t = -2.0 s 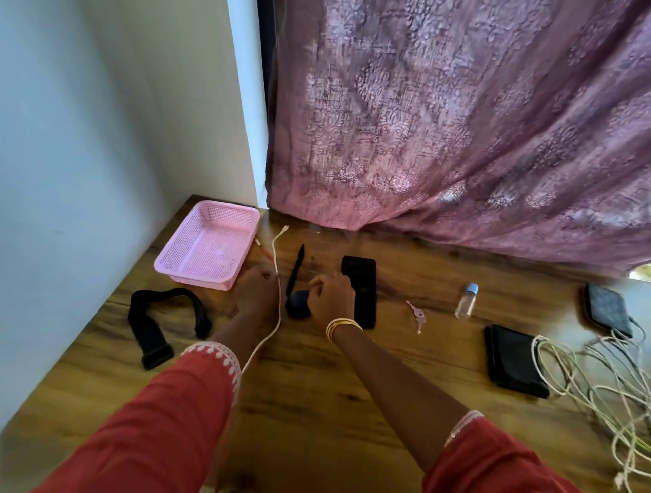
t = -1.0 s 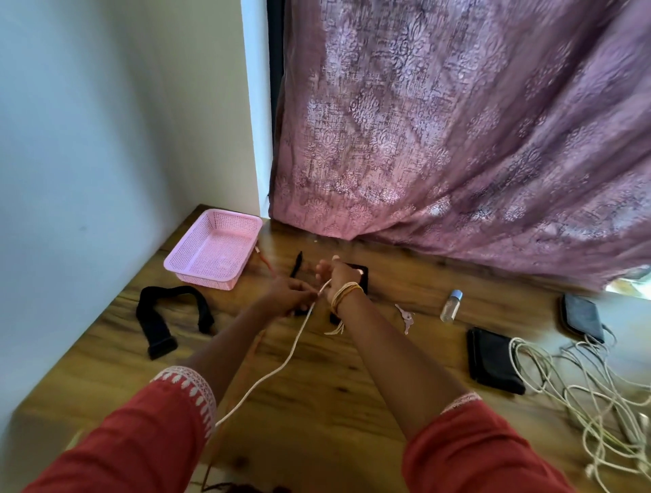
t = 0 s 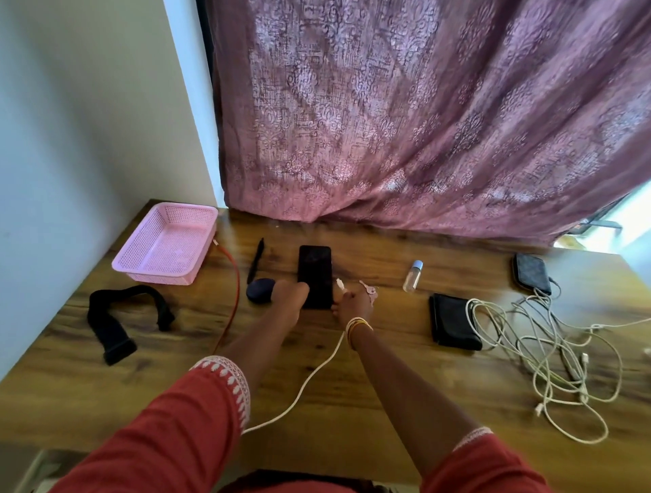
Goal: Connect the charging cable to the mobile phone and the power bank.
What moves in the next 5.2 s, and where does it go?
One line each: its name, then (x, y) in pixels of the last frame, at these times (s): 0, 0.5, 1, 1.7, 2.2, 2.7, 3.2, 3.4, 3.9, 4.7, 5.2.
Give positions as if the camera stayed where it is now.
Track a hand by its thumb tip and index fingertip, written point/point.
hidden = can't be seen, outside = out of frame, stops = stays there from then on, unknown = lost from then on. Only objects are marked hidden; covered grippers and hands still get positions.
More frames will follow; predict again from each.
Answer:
black smartphone: (315, 275) (331, 281) (346, 275) (354, 289) (343, 290) (339, 291) (330, 291) (325, 286) (315, 286) stops
white charging cable: (305, 384) (330, 374) (335, 431) outside outside outside outside outside stops
red charging cable: (229, 325) (229, 325) (229, 325) (229, 325) (229, 325) (229, 325) (229, 325) (229, 325) (206, 341) (228, 326) (256, 389)
left hand: (304, 292)/(289, 290) (328, 294)/(321, 297) (352, 281)/(353, 285) (354, 291)/(358, 300) (349, 302)/(354, 307) (336, 310)/(332, 302) (304, 301)/(309, 302) (274, 279)/(281, 286) (244, 285)/(233, 286) (287, 299)/(282, 301) (269, 304)/(269, 278)
right hand: (349, 296)/(340, 300) (369, 304)/(364, 300) (376, 308)/(372, 310) (361, 307)/(366, 306) (356, 309)/(362, 312) (339, 321)/(345, 327) (336, 330)/(344, 331) (324, 308)/(335, 308) (294, 300)/(300, 301) (322, 268)/(315, 268) (318, 301)/(312, 307)

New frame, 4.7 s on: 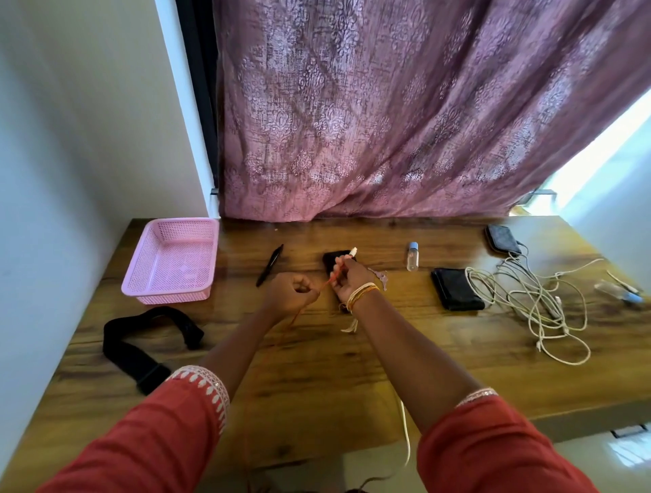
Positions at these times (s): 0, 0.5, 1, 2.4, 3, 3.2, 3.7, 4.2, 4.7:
round dark blue power bank: (287, 291) (290, 290) (320, 285) (334, 282) (330, 285) (325, 286) (307, 287) stops
red charging cable: (293, 321) (324, 377) (342, 382) (337, 397) (335, 399) (335, 401) (332, 397) (306, 439) (306, 439)
left hand: (318, 294)/(314, 296) (294, 303)/(287, 279) (324, 286)/(324, 281) (333, 283)/(334, 274) (332, 288)/(330, 275) (327, 291)/(322, 275) (309, 305)/(304, 271) (286, 343)/(281, 314) (195, 448)/(194, 406)
right hand: (342, 259)/(338, 260) (343, 291)/(339, 297) (357, 295)/(351, 295) (342, 293)/(342, 294) (337, 294)/(338, 297) (334, 293)/(336, 297) (326, 307)/(326, 308) (328, 346)/(337, 315) (263, 454)/(256, 425)

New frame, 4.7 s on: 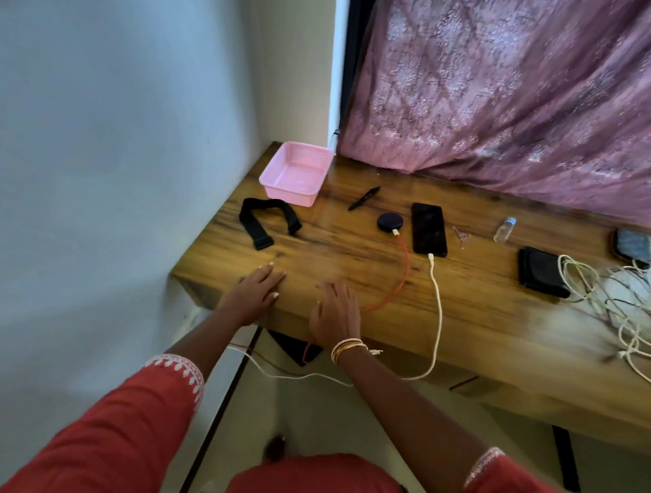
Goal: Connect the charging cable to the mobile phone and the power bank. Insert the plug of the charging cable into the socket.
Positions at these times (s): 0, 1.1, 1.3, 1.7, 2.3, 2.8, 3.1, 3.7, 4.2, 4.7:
left hand: (276, 291)/(282, 267) (192, 306)/(203, 265) (192, 305)/(202, 264) (204, 312)/(201, 264) (307, 276)/(295, 252) (383, 258)/(372, 241) (402, 234)/(398, 220) (411, 220)/(413, 208) (421, 208)/(421, 212) (420, 219)/(417, 215)
right hand: (319, 306)/(319, 291) (195, 341)/(202, 318) (195, 343)/(202, 319) (231, 349)/(236, 324) (342, 287)/(346, 283) (406, 270)/(407, 263) (416, 251)/(441, 243) (404, 234)/(448, 237) (414, 238)/(451, 233) (440, 245)/(446, 248)

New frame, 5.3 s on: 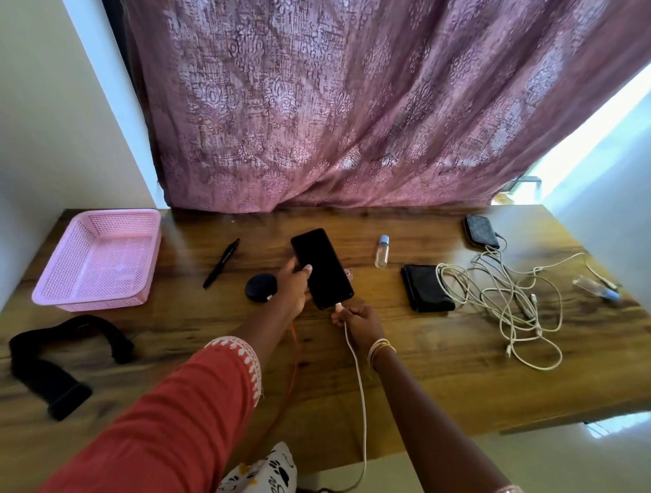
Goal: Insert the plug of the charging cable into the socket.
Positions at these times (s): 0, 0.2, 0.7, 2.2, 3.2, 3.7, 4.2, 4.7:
black smartphone: (322, 268) (324, 268) (318, 276) (322, 282) (320, 283) (313, 282) stops
white charging cable: (363, 407) (364, 408) (366, 408) (366, 426) stops
left hand: (312, 270)/(306, 257) (313, 268)/(308, 255) (307, 279)/(298, 270) (311, 283)/(300, 275) (294, 275)/(294, 276) (265, 290)/(269, 267) (261, 291)/(262, 275) (243, 282)/(255, 273)
right hand: (339, 309)/(333, 317) (338, 309)/(333, 316) (334, 311)/(330, 319) (355, 301)/(347, 303) (349, 301)/(347, 306) (291, 295)/(297, 297) (269, 306)/(278, 309) (261, 298)/(264, 301)

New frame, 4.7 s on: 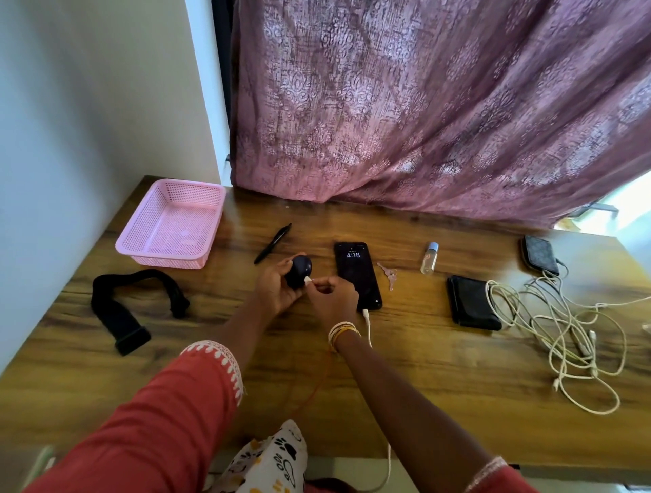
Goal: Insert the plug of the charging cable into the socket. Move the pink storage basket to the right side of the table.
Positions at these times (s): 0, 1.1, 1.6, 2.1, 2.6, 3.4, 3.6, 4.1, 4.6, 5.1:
red charging cable: (321, 380) (312, 380) (309, 378) (320, 375) (317, 358) stops
pink plastic basket: (173, 223) (173, 223) (173, 223) (173, 223) (173, 224) (267, 214) (333, 237) (539, 316) outside outside
left hand: (292, 265)/(303, 258) (286, 264)/(299, 262) (298, 262)/(303, 258) (305, 269)/(300, 258) (192, 246)/(188, 260) (273, 253)/(274, 262) (308, 263)/(286, 274) (503, 337)/(494, 338) outside/(642, 357) outside
right hand: (308, 282)/(310, 285) (297, 278)/(299, 277) (307, 273)/(309, 277) (310, 286)/(316, 296) (256, 265)/(256, 261) (286, 253)/(288, 242) (355, 275)/(357, 258) (555, 352)/(557, 330) outside outside

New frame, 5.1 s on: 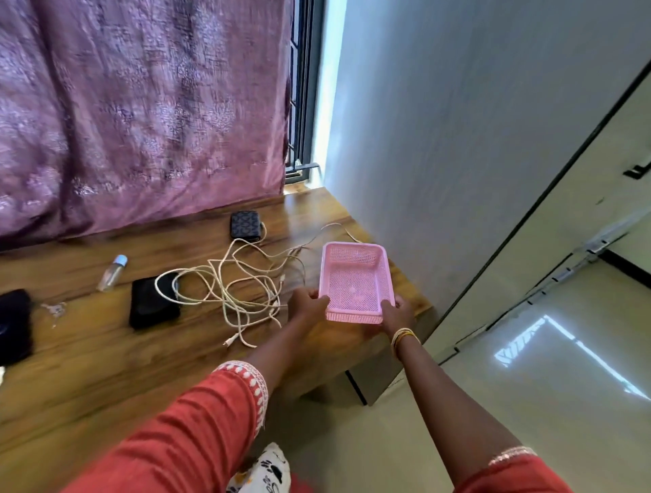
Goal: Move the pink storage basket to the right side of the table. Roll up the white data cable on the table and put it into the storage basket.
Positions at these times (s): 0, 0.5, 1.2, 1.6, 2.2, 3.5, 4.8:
tangled white data cable: (239, 288) (239, 288) (245, 285) (240, 256) (254, 235) (253, 248) (267, 234)
left hand: (327, 298)/(325, 296) (293, 271)/(294, 270) (235, 226)/(235, 232) (229, 190)/(235, 193) (245, 173)/(251, 176) (244, 157)/(248, 169) (209, 134)/(207, 144)
right hand: (383, 300)/(380, 299) (366, 266)/(361, 259) (248, 231)/(238, 218) (269, 172)/(262, 168) (252, 141)/(246, 144) (262, 158)/(252, 126) (273, 120)/(271, 129)

